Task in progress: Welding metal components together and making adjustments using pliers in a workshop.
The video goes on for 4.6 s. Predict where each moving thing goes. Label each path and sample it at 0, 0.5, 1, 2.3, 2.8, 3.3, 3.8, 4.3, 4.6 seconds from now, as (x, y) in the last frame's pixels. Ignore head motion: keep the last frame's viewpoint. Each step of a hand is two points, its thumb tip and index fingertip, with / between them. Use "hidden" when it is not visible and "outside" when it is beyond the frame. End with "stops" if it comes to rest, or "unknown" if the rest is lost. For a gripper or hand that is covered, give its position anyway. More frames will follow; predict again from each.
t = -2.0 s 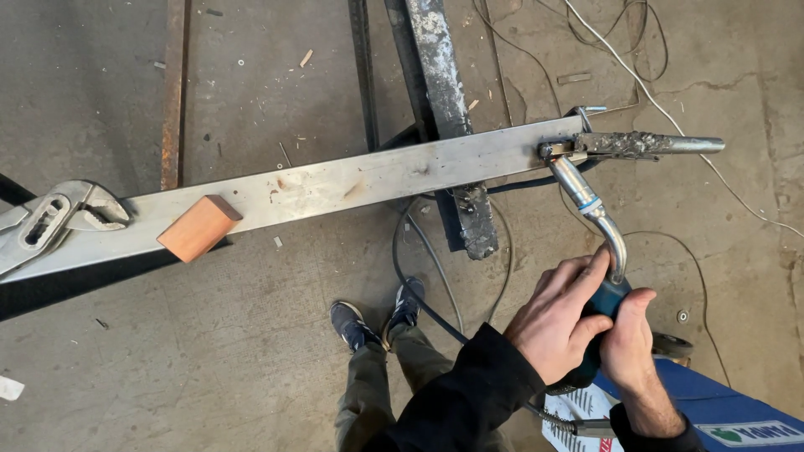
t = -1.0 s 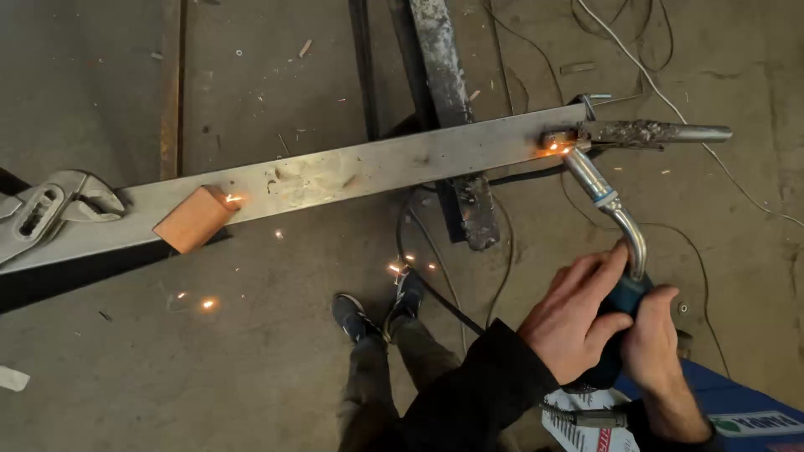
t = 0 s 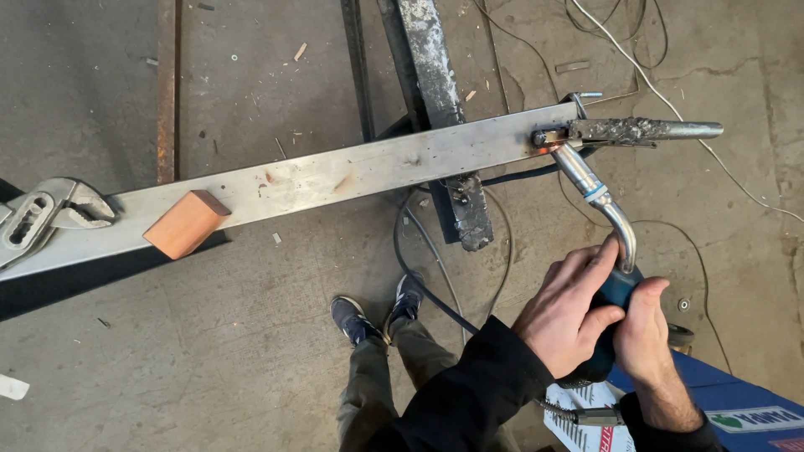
welding torch with blue handle: (624, 272) (624, 273) (629, 266) (628, 262) (634, 244) (638, 244) (638, 241) (632, 242) (613, 266)
left hand: (609, 315)/(615, 242) (609, 316)/(617, 241) (617, 312)/(622, 234) (632, 315)/(632, 239) (636, 301)/(630, 219) (640, 302)/(634, 217) (635, 298)/(636, 212) (635, 303)/(632, 222) (615, 321)/(610, 245)
right hand: (662, 282)/(610, 285) (658, 283)/(615, 281) (656, 277)/(618, 265) (663, 271)/(619, 267) (673, 244)/(601, 266) (673, 244)/(609, 248) (672, 239)/(611, 244) (664, 238)/(611, 247) (640, 264)/(581, 286)

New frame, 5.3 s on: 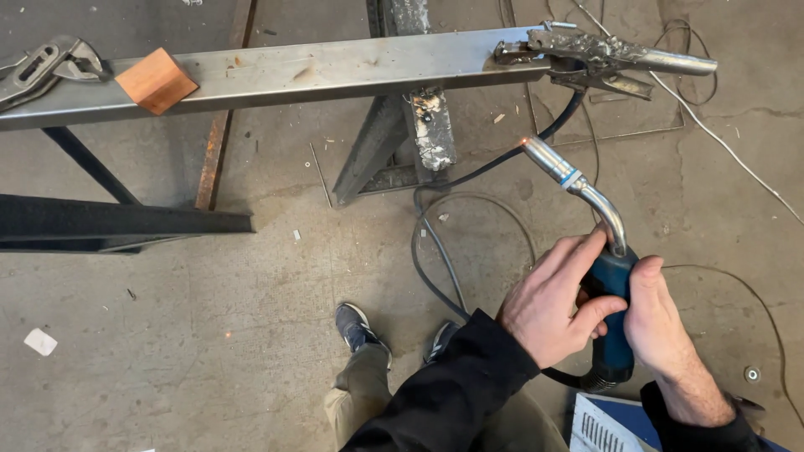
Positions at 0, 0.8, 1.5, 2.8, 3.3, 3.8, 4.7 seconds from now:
welding torch with blue handle: (616, 255) (719, 231) outside outside stops
small metal crank with sleeve: (521, 48) (521, 48) (521, 48) (540, 95) outside hidden hidden
spatter-covered locking clamp: (612, 55) (612, 55) (612, 55) (611, 90) (634, 86) (612, 93) hidden
left hand: (617, 306)/(603, 233) (641, 349)/(614, 277) (334, 60)/(298, 63) (494, 140)/(491, 138) (503, 66)/(489, 67) outside (287, 199)/(260, 177)
right hand: (653, 260)/(600, 283) (702, 244)/(609, 257) (655, 180)/(647, 156) (587, 156)/(606, 151) (617, 156)/(633, 143) (592, 152)/(566, 134) outside

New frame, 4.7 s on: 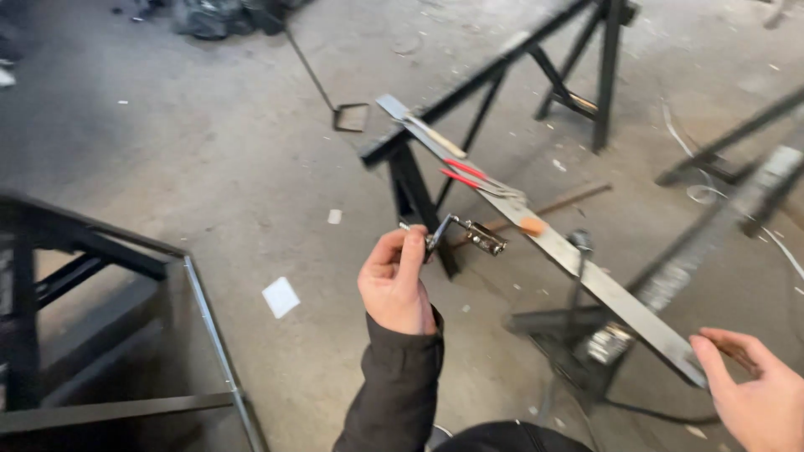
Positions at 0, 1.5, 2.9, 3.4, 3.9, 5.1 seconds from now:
small metal crank with sleeve: (455, 226) (243, 117) outside outside outside outside
red-handled pliers: (484, 183) (484, 183) (484, 183) (484, 183) (462, 228) (378, 135)
left hand: (413, 241)/(416, 233) (236, 176)/(241, 180) (89, 275)/(74, 273) (246, 201)/(244, 192) (261, 123)/(264, 111) (386, 37)/(394, 44)
right hand: (701, 346)/(712, 339) (386, 197)/(383, 194) unknown

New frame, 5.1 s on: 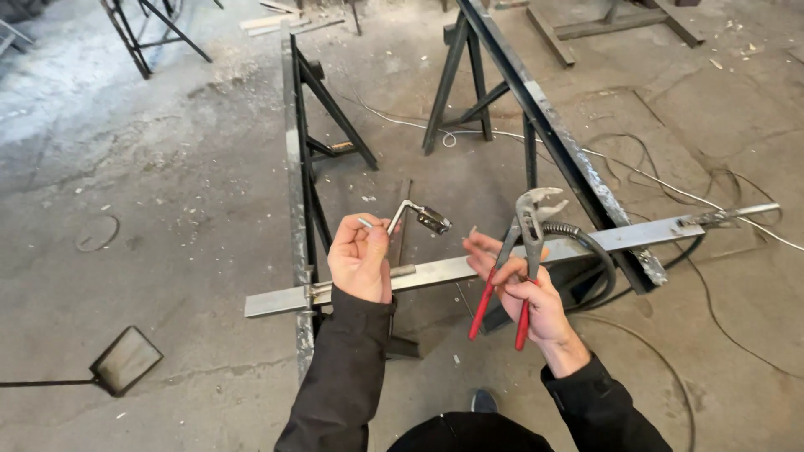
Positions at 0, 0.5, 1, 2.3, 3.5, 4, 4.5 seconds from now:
small metal crank with sleeve: (411, 210) (389, 213) (397, 220) (407, 258) (414, 265) (416, 273) (415, 277)
red-handled pliers: (518, 257) (443, 299) (435, 301) (416, 292) (413, 304) stops
left hand: (379, 225)/(377, 225) (377, 253)/(362, 257) (387, 261)/(372, 264) (374, 260)/(361, 231) (390, 291)/(383, 274) (377, 251)/(384, 265) (361, 243)/(369, 266)
right hand: (504, 290)/(492, 283) (447, 328)/(416, 321) (436, 329)/(413, 331) (439, 306)/(418, 275) (452, 305)/(443, 260) (455, 304)/(440, 271) (458, 308)/(438, 273)

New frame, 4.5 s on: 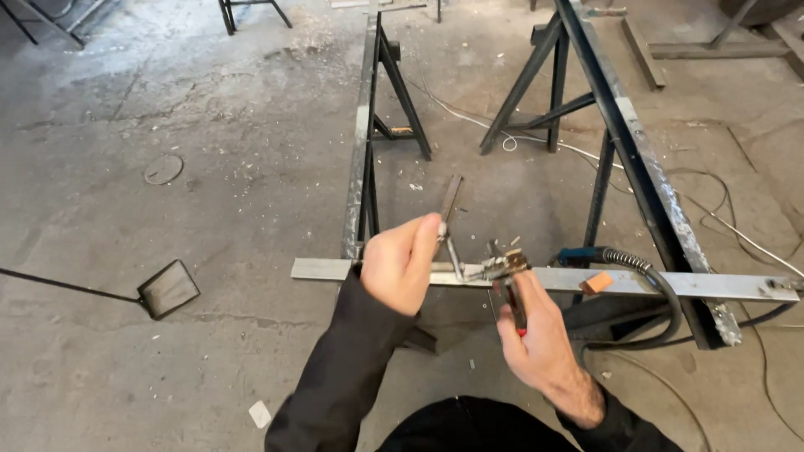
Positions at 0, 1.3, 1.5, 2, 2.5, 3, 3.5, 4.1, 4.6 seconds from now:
small metal crank with sleeve: (475, 272) (484, 255) (477, 261) (477, 263) (471, 260) stops
left hand: (433, 225)/(433, 251) (458, 215)/(447, 233) (461, 225)/(453, 240) (466, 239)/(462, 217) (453, 241)/(463, 233) (449, 227)/(453, 222) (450, 235)/(451, 223) (456, 234)/(461, 223) (449, 241)/(454, 226)

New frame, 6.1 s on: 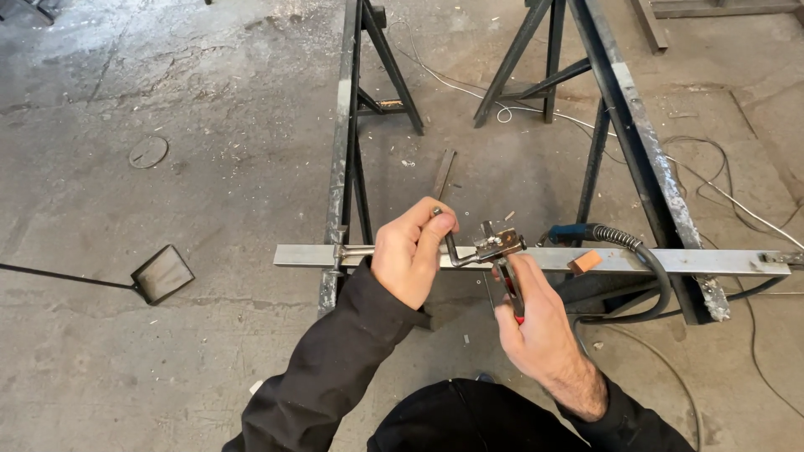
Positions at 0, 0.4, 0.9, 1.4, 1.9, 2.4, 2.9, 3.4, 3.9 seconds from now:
small metal crank with sleeve: (469, 257) (480, 245) (471, 254) (471, 252) (467, 251) (474, 246) (475, 249) (480, 238) (477, 245)
left hand: (445, 222)/(455, 232) (464, 238)/(467, 228) (471, 287)/(494, 289) (446, 225)/(442, 219) (428, 250)/(436, 229) (450, 276)/(453, 265) (436, 241)/(442, 245) (449, 244)/(452, 233) (439, 224)/(439, 209)
right hand: (505, 306)/(495, 257) (503, 312)/(484, 275) (501, 307)/(483, 265) (505, 308)/(486, 271) (502, 305)/(485, 271) (509, 305)/(489, 260) (510, 305)/(491, 257) (509, 300)/(491, 257) (507, 301)/(486, 262)

